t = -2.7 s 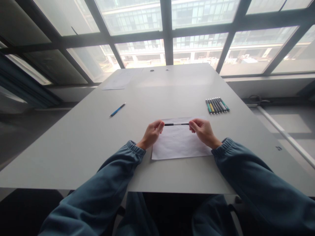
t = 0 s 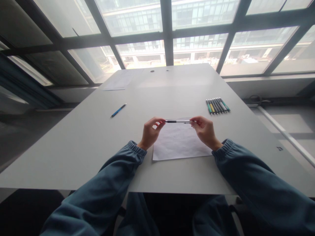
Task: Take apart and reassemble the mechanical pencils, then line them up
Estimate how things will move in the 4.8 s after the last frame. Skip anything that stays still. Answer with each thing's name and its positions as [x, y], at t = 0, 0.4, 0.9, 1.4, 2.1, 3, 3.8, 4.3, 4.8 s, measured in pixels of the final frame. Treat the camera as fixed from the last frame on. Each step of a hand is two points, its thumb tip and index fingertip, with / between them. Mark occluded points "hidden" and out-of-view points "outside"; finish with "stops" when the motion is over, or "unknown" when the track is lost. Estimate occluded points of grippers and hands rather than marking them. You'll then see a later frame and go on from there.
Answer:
left hand: [165, 123]/[165, 122] [165, 122]/[165, 123] [164, 122]/[163, 129] [160, 120]/[160, 132] [166, 123]/[166, 120] [166, 122]/[165, 126] [165, 122]/[163, 133] [158, 119]/[163, 130] [169, 125]/[167, 119]

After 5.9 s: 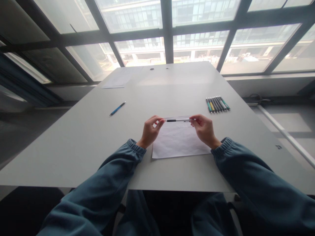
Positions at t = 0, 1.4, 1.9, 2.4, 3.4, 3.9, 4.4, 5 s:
clear pencil barrel with black grip: [179, 121] [180, 121] [181, 119] [188, 115] [185, 122] stops
thin inner pencil tube: hidden hidden [166, 120] [166, 117] [174, 127] [175, 130] [176, 127] [177, 125]
left hand: [164, 120]/[165, 123] [168, 123]/[169, 121] [164, 121]/[165, 121] [159, 117]/[160, 121] [169, 127]/[169, 128] [170, 130]/[170, 130] [170, 127]/[170, 129] [171, 126]/[171, 127]
right hand: [190, 120]/[190, 120] [191, 120]/[190, 119] [192, 119]/[192, 118] [199, 114]/[198, 113] [193, 121]/[193, 118] [192, 123]/[192, 123] [189, 121]/[187, 122] [186, 126]/[185, 129]

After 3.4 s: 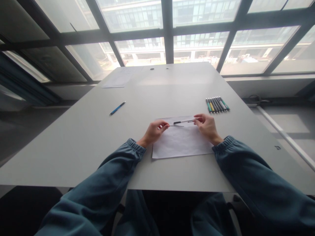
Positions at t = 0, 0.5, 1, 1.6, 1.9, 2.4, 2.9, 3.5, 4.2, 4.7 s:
thin inner pencil tube: [175, 126] [175, 130] [176, 126] [178, 125] [184, 123] [182, 125] [182, 124] [183, 125] [185, 128] [185, 128]
left hand: [170, 126]/[169, 127] [170, 129]/[170, 129] [171, 126]/[170, 128] [171, 125]/[171, 126] [170, 126]/[170, 126] [171, 127]/[171, 125] [165, 126]/[166, 125] [166, 126]/[168, 123] [165, 124]/[168, 122] [164, 123]/[167, 122]
right hand: [193, 120]/[193, 118] [193, 122]/[193, 122] [189, 120]/[187, 121] [186, 125]/[185, 128] [190, 123]/[189, 125] [188, 125]/[188, 127] [188, 125]/[188, 128] [189, 125]/[188, 127] [189, 125]/[188, 126] [190, 122]/[188, 124]

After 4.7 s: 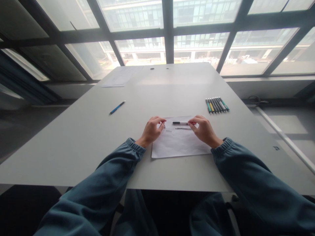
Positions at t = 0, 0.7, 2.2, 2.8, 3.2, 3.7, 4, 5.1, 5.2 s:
thin inner pencil tube: [184, 129] [184, 128] [180, 128] [178, 128] [178, 128] [178, 129] [177, 129] [180, 125] [179, 125]
left hand: [163, 124]/[166, 123] [169, 131]/[170, 132] [170, 127]/[171, 128] [172, 128]/[171, 129] [172, 129]/[172, 130] [174, 130]/[174, 129] [175, 132]/[175, 128] [169, 123]/[168, 123] [170, 124]/[169, 123]
right hand: [190, 123]/[188, 125] [188, 128]/[187, 130] [186, 128]/[186, 131] [185, 128]/[184, 130] [185, 128]/[184, 130] [183, 130]/[181, 131] [183, 130]/[181, 131] [186, 126]/[183, 126] [185, 126]/[183, 126]

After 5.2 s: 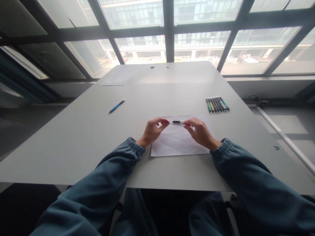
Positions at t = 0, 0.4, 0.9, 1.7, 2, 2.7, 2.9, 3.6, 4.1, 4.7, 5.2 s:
clear pencil barrel with black grip: [182, 122] [182, 122] [182, 122] [182, 122] [184, 123] [189, 119] [188, 120] [182, 124] stops
thin inner pencil tube: [179, 125] [178, 126] [177, 128] [170, 123] [168, 120] [165, 117] [166, 118] [170, 124] hidden hidden hidden
left hand: [170, 124]/[169, 123] [171, 126]/[171, 125] [173, 129]/[174, 128] [166, 123]/[167, 124] [164, 121]/[164, 122] [160, 118]/[161, 119] [161, 118]/[162, 120] [168, 124]/[168, 125] [169, 125]/[169, 123] stops
right hand: [185, 126]/[183, 126] [184, 127]/[182, 127] [182, 128]/[180, 129] [189, 120]/[186, 120] [187, 124]/[185, 122] [193, 120]/[192, 121] [193, 121]/[192, 122] [188, 124]/[186, 125] stops

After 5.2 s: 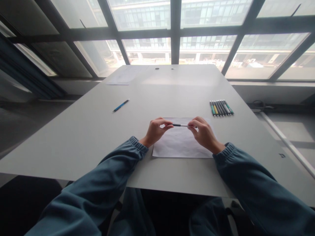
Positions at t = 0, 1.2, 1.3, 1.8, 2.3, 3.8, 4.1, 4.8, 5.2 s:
left hand: [174, 126]/[172, 124] [173, 122]/[172, 124] [172, 122]/[172, 122] [174, 126]/[172, 116] [171, 121]/[167, 131] [174, 125]/[174, 124] [172, 122]/[170, 131] [169, 119]/[168, 127] [168, 119]/[167, 127]

